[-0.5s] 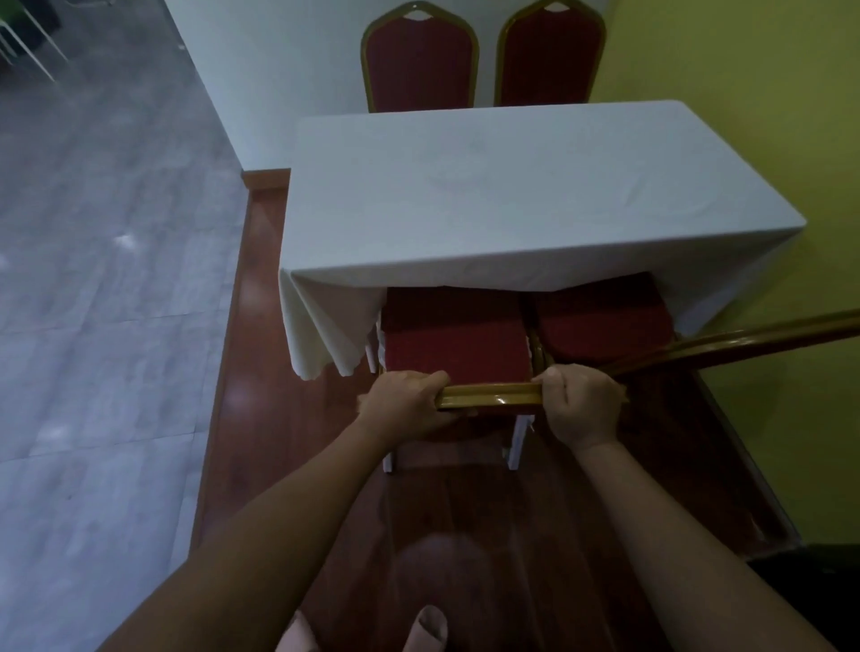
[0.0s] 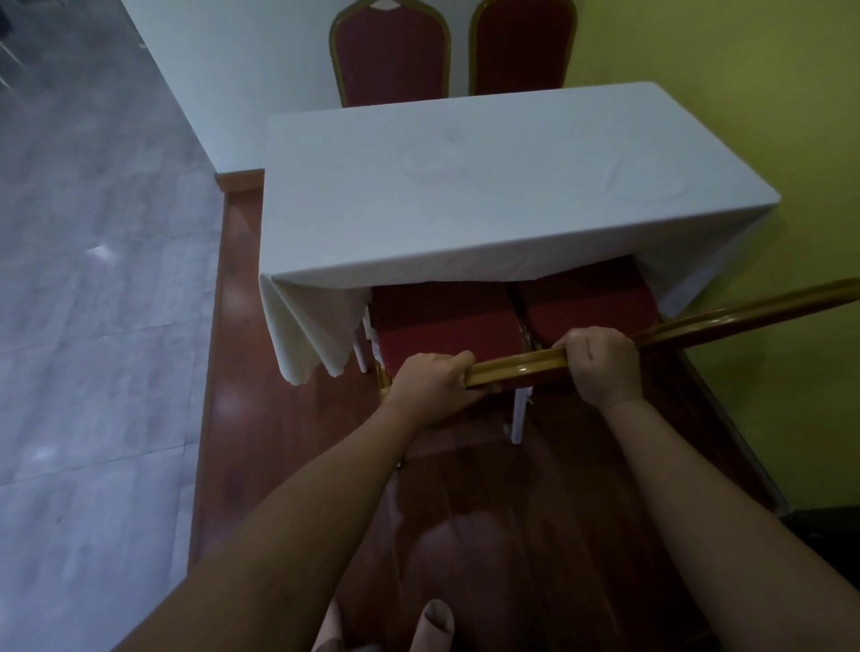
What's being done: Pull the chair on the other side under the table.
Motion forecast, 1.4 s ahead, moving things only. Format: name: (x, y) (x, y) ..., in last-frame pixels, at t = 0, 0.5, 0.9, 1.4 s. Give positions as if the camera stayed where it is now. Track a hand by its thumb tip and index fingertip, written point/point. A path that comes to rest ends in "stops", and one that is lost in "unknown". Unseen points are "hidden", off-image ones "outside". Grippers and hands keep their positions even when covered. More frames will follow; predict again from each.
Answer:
red padded chair with gold frame: (454, 344) (425, 345) (384, 340) (387, 350)
left hand: (492, 388)/(461, 377) (472, 389)/(471, 364) (400, 403)/(418, 368) (408, 352)/(430, 311)
right hand: (574, 329)/(564, 357) (573, 340)/(567, 326) (515, 347)/(563, 330) (493, 332)/(531, 315)

